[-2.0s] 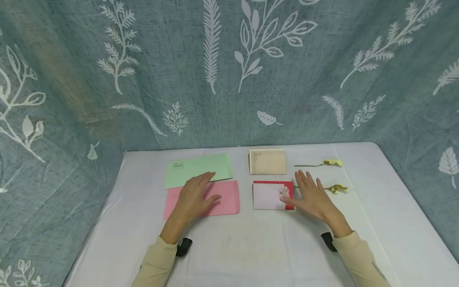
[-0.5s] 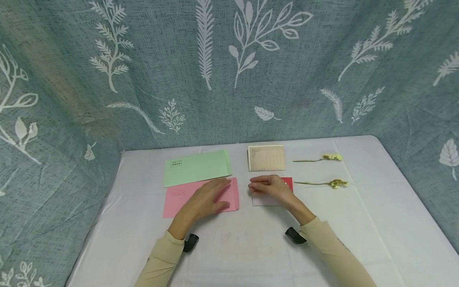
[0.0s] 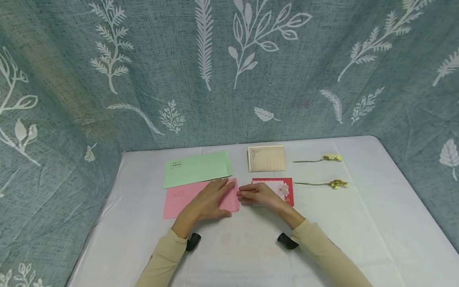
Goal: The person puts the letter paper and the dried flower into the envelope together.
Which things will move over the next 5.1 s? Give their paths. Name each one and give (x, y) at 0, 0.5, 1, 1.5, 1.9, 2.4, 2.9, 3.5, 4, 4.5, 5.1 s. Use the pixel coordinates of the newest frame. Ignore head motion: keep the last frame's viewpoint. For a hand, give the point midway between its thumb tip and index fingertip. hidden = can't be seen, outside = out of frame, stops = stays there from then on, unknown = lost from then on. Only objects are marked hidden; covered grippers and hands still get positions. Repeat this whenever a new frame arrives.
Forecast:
right hand: (231, 191) (228, 194) (226, 197) (224, 196) (224, 199) (235, 194) (265, 184) (283, 187) (281, 190) (282, 188) (283, 183)

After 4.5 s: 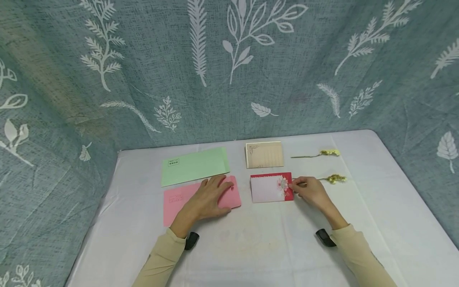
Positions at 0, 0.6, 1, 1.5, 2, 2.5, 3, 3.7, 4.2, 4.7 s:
red floral letter paper: (272, 187) (273, 185) (272, 184) (260, 182) (253, 187) (251, 190) (245, 190) (236, 191) (237, 192) hidden
right hand: (280, 184) (280, 179) (277, 176) (266, 178) (260, 181) (258, 184) (253, 183) (240, 185) (232, 187) (226, 191)

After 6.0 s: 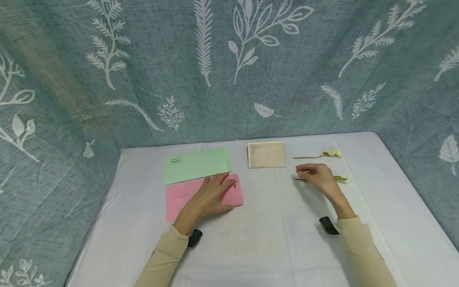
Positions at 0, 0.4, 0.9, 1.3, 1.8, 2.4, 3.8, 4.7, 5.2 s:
yellow dried flower: (328, 179) (328, 179) (326, 180) (326, 180) (324, 182) (316, 176) (266, 183) (259, 182) (249, 184)
right hand: (285, 169) (313, 170) (326, 179) (325, 178) (324, 178) (316, 173) (267, 177) (261, 179) (253, 181)

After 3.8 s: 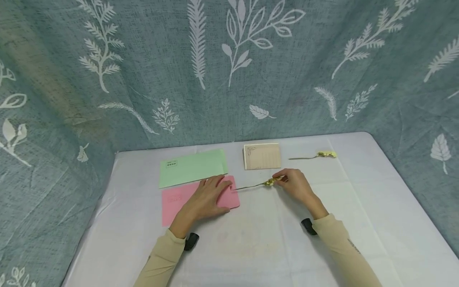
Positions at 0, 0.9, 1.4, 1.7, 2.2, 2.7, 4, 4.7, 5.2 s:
yellow dried flower: (262, 184) (255, 184) (245, 185) (242, 186) (241, 184) (237, 185) (233, 190) hidden hidden
right hand: (263, 179) (257, 181) (249, 182) (246, 182) (247, 181) (241, 178) (227, 185) stops

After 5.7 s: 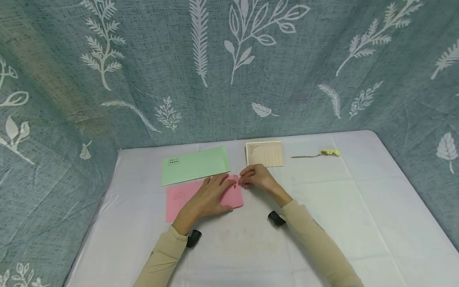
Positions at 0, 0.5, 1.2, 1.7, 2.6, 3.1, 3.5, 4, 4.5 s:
left hand: (226, 194) (226, 193) (214, 162) (213, 162) (216, 164) stops
right hand: (231, 177) (226, 164) (221, 156) (220, 158) (217, 159) (225, 157) (234, 153) (253, 144) (273, 146)

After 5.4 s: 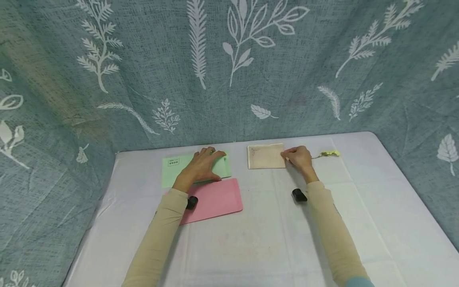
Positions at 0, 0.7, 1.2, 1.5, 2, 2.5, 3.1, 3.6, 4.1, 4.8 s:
beige lined letter paper: (267, 156) (265, 153) (257, 153) (253, 155) (245, 162) (243, 163) (241, 163) (235, 164) (232, 165) (229, 165)
right hand: (273, 154) (271, 149) (263, 149) (259, 152) (252, 158) (250, 159) (248, 161) (241, 160) (234, 161) (225, 162)

